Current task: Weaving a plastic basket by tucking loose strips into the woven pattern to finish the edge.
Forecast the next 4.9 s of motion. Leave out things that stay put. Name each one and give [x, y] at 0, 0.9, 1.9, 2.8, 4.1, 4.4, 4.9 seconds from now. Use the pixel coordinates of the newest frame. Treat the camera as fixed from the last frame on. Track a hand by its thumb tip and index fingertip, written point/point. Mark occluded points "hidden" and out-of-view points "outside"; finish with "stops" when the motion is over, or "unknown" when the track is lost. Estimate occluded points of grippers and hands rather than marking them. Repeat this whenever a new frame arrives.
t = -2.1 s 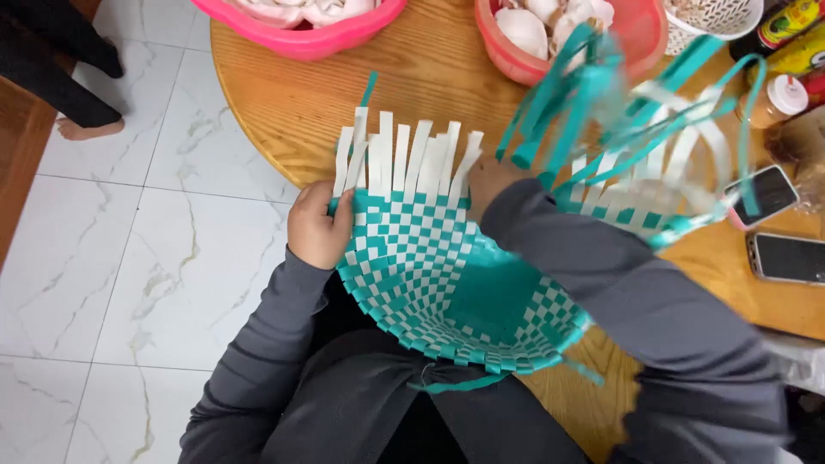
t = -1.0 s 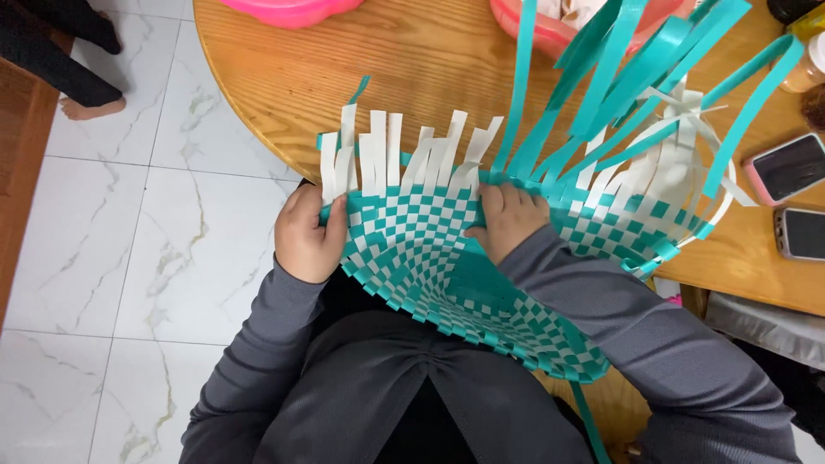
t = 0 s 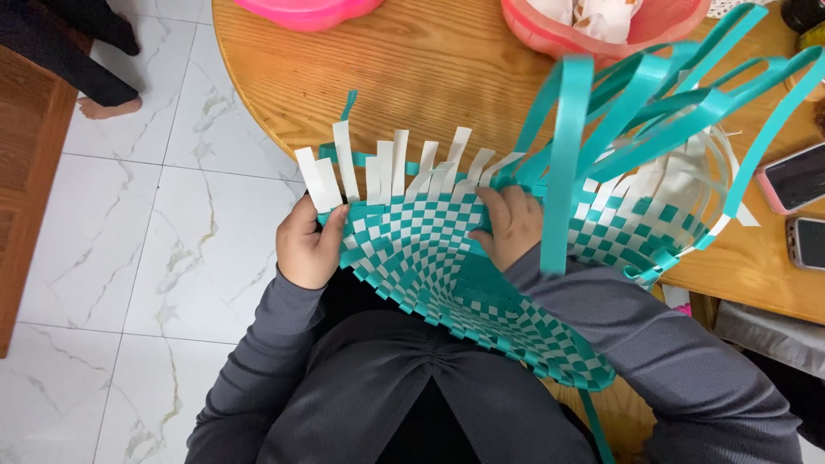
teal and white woven plastic basket: [477, 267] [474, 254] [464, 258] [460, 254] stops
left hand: [342, 200]/[338, 204] [336, 197]/[328, 214] [307, 214]/[317, 216] [291, 203]/[314, 214] [294, 202]/[312, 201] [295, 204]/[312, 204] [285, 194]/[305, 198]
right hand: [471, 235]/[480, 191] [396, 224]/[371, 188] [387, 233]/[361, 196] [380, 235]/[346, 205] [391, 227]/[349, 199] stops

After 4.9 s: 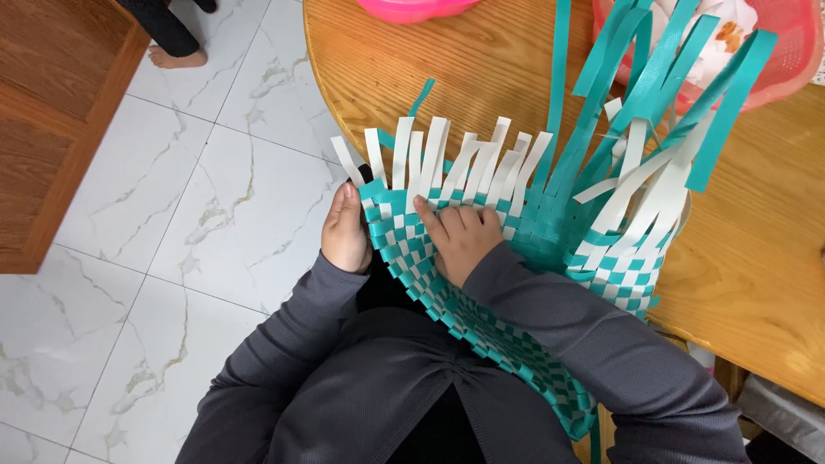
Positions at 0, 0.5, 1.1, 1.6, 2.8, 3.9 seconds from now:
teal and white woven plastic basket: [505, 275] [505, 275] [507, 277] [509, 276] [522, 275] [540, 284]
left hand: [348, 180]/[365, 188] [346, 185]/[359, 197] [355, 167]/[364, 176] [380, 178]/[385, 147] [410, 100]/[434, 114] [412, 177]/[401, 190]
right hand: [444, 233]/[411, 197] [445, 229]/[409, 198] [441, 227]/[411, 197] [442, 237]/[416, 198] [440, 246]/[426, 208] [540, 207]/[545, 203]

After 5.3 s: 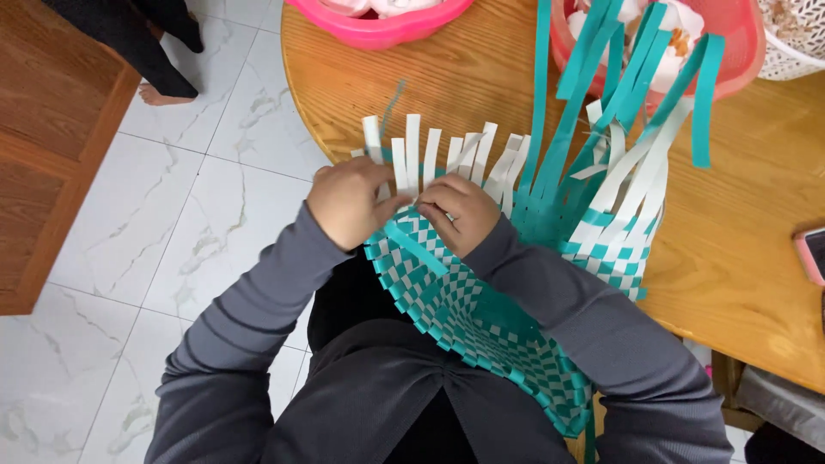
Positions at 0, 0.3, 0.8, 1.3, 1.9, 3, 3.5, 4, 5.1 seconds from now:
left hand: [409, 196]/[397, 185] [398, 204]/[391, 209] [400, 200]/[400, 194] [415, 180]/[403, 137] [413, 184]/[413, 192] [404, 163]/[413, 134] [369, 194]/[360, 194] [369, 210]/[356, 190] [366, 196]/[368, 181]
right hand: [419, 203]/[416, 202] [426, 192]/[430, 194] [427, 189]/[429, 195] [433, 188]/[438, 192] [429, 182]/[433, 187] [408, 183]/[428, 207] [409, 193]/[410, 185] [384, 208]/[387, 203] [382, 212]/[389, 218]

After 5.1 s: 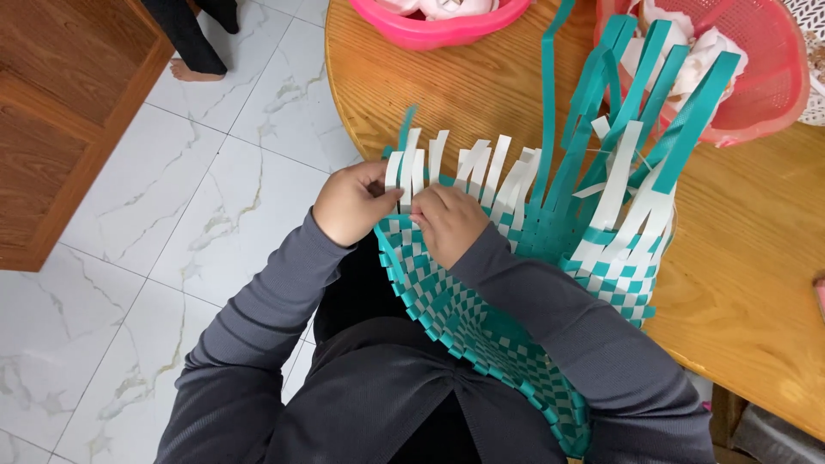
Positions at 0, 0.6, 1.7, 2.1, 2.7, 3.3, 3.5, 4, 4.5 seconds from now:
teal and white woven plastic basket: [513, 296] [514, 297] [511, 298] [509, 299] [506, 293] [528, 300] [534, 296] [529, 296] [524, 298]
left hand: [398, 193]/[402, 179] [404, 200]/[404, 187] [392, 196]/[390, 192] [372, 209]/[381, 202] [331, 209]/[352, 224] [390, 215]/[369, 229] [383, 222]/[368, 236] [391, 231]/[408, 217] [396, 249]/[403, 229]
right hand: [412, 211]/[419, 217] [424, 196]/[428, 204] [411, 206]/[427, 218] [407, 200]/[409, 198] [451, 189]/[449, 168] [555, 284]/[569, 237] [522, 318]/[539, 248] [509, 269]/[535, 218] [506, 265]/[528, 215]

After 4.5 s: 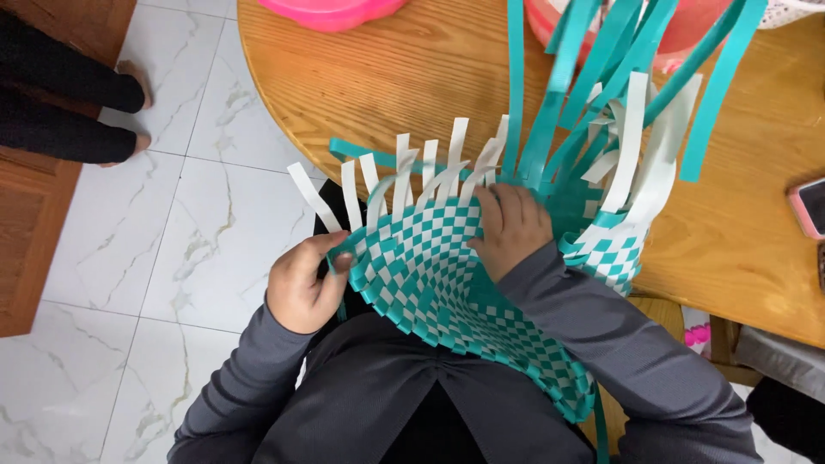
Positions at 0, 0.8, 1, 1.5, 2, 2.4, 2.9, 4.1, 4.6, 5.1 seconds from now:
teal and white woven plastic basket: [487, 275] [481, 280] [482, 279] [486, 277] [486, 278] [484, 272] [514, 277] [516, 283] [507, 277] [485, 274]
left hand: [342, 254]/[344, 232] [315, 254]/[330, 234] [317, 259]/[328, 239] [325, 257]/[329, 245] [335, 250]/[338, 238] [368, 263]/[383, 259] [439, 247]/[426, 253] [425, 247]/[426, 246] [434, 247]/[441, 235] [383, 230]/[394, 244]
right hand: [471, 240]/[478, 188] [461, 237]/[463, 210] [459, 237]/[462, 210] [460, 236]/[464, 209] [399, 280]/[377, 260] [383, 282]/[359, 252] [445, 265]/[460, 249] [474, 262]/[482, 282] [460, 248]/[448, 270] [382, 253]/[392, 247]

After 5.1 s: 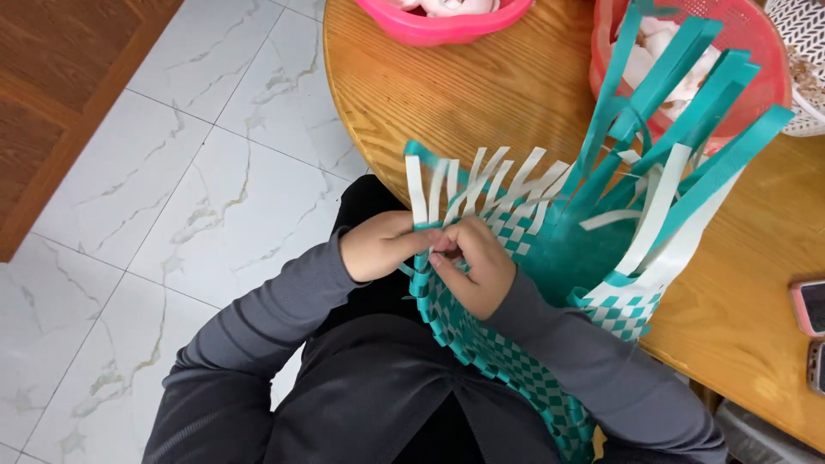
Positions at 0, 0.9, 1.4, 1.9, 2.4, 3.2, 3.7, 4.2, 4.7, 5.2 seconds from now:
teal and white woven plastic basket: [528, 294] [523, 304] [521, 304] [525, 306] [540, 302] [526, 305] [548, 306] [556, 303] [534, 288] [513, 282]
left hand: [442, 232]/[445, 248] [418, 238]/[416, 250] [425, 239]/[405, 248] [419, 239]/[403, 251] [441, 231]/[419, 235] [441, 199]/[433, 205] [432, 207]/[430, 199] [407, 193]/[408, 177] [417, 190]/[405, 192] [406, 192]/[394, 196]
right hand: [432, 253]/[443, 250] [418, 271]/[445, 233] [437, 249]/[450, 252] [440, 259]/[453, 265] [466, 281]/[489, 261] [499, 265]/[516, 220] [588, 278]/[594, 256] [632, 375]/[645, 336] [544, 287]/[571, 234] [516, 264]/[548, 220]

